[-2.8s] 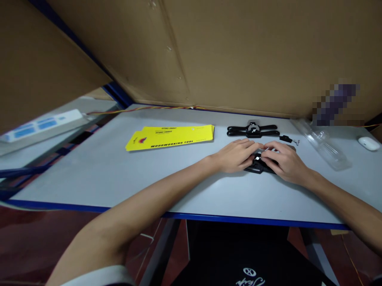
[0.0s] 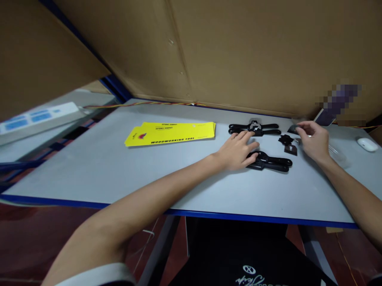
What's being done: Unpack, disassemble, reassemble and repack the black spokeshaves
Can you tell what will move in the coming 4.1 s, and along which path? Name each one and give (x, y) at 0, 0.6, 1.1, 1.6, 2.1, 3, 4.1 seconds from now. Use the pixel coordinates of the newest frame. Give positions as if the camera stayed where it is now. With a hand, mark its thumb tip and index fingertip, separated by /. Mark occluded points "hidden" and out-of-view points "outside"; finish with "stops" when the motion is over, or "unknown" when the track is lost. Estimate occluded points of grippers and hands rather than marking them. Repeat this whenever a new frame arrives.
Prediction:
flat steel blade: (294, 130) (291, 150) (294, 152) (291, 150) (291, 150) (291, 150) (291, 147)
left hand: (257, 155)/(256, 147) (257, 153)/(253, 142) (257, 153)/(252, 145) (257, 153)/(252, 145) (257, 152)/(252, 145) (257, 152)/(252, 145) (256, 152)/(253, 137)
right hand: (297, 128)/(295, 127) (294, 137)/(294, 140) (293, 143)/(295, 148) (284, 143)/(284, 145) (289, 134)/(287, 133) (290, 144)/(287, 131) (287, 150)/(294, 148)

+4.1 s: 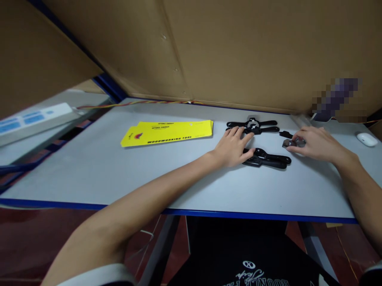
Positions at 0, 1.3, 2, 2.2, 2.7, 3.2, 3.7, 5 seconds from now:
black spokeshave: (253, 128) (257, 143) (256, 143) (257, 147) (258, 147) (259, 144) (259, 145) (259, 142)
left hand: (255, 150)/(252, 135) (255, 150)/(253, 144) (259, 140)/(250, 142) (258, 137)/(250, 141) (259, 137)/(251, 143) (263, 138)/(255, 141) (264, 138)/(256, 139) (253, 138)/(263, 137)
right hand: (286, 147)/(293, 145) (273, 150)/(262, 149) (270, 151)/(265, 145) (268, 151)/(261, 148) (269, 147)/(267, 145) (273, 145)/(265, 135) (268, 147)/(264, 147) (271, 147)/(260, 144)

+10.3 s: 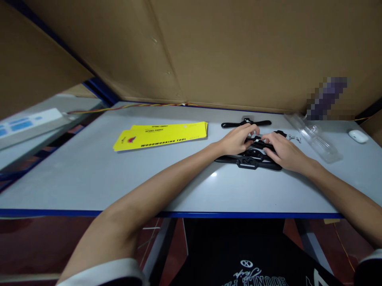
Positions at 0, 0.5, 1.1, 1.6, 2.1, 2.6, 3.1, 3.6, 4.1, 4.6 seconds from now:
small silver thumb screw: (257, 140) hidden hidden (258, 142) (262, 140) (266, 139) (307, 136) hidden hidden hidden
left hand: (249, 141)/(257, 138) (250, 141)/(261, 140) (253, 142)/(259, 141) (255, 143)/(256, 142) (257, 141)/(258, 143) (258, 141)/(262, 139) (257, 144)/(259, 134) (257, 144)/(256, 138) (260, 142)/(255, 142) (262, 147)/(257, 144)
right hand: (265, 148)/(260, 143) (265, 148)/(259, 142) (265, 148)/(259, 144) (264, 148)/(256, 144) (264, 146)/(261, 148) (271, 139)/(268, 143) (300, 137)/(303, 144) (285, 132)/(289, 137) (268, 146)/(265, 146) (267, 145)/(264, 146)

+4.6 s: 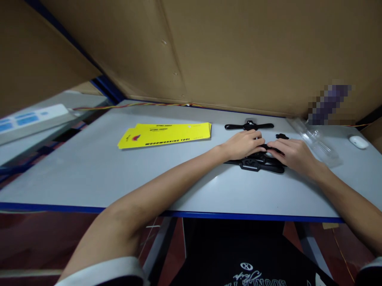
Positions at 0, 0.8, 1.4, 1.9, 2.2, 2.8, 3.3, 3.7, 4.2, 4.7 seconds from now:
flat steel blade: hidden (262, 145) (262, 145) (262, 145) (262, 145) (262, 145) (266, 146) (267, 145) (286, 140) (287, 144)
black cap iron: (264, 146) (274, 137) (282, 136) stops
left hand: (264, 149)/(259, 146) (263, 147)/(258, 146) (260, 146)/(257, 146) (260, 146)/(257, 146) (260, 146)/(257, 146) (260, 145)/(256, 146) (261, 144)/(260, 145) (263, 146)/(263, 144) (256, 144)/(261, 146) (256, 145)/(257, 148)
right hand: (270, 148)/(266, 149) (280, 139)/(276, 137) (286, 138)/(285, 136) (286, 139)/(286, 137) (287, 140)/(286, 139) (287, 140)/(285, 139) (274, 146)/(269, 145) (274, 145)/(270, 148) (291, 139)/(290, 143) (291, 144)/(295, 149)

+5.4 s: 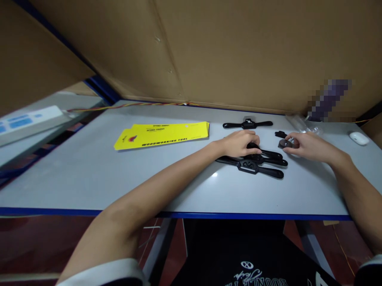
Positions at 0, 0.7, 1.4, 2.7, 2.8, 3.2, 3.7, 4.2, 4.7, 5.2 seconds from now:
black spokeshave: (249, 124) (248, 124) (248, 124) (250, 136) stops
left hand: (261, 152)/(257, 149) (257, 128)/(257, 132) (253, 125)/(254, 122) (247, 137)/(249, 126) (249, 137)/(247, 130) (251, 138)/(248, 135) (248, 132)/(243, 137) (247, 133)/(251, 126) (251, 129)/(249, 129) (252, 134)/(249, 126)
right hand: (284, 149)/(284, 145) (260, 162)/(258, 158) (255, 170)/(250, 155) (268, 148)/(260, 141) (267, 149)/(260, 142) (271, 145)/(261, 142) (268, 146)/(259, 144) stops

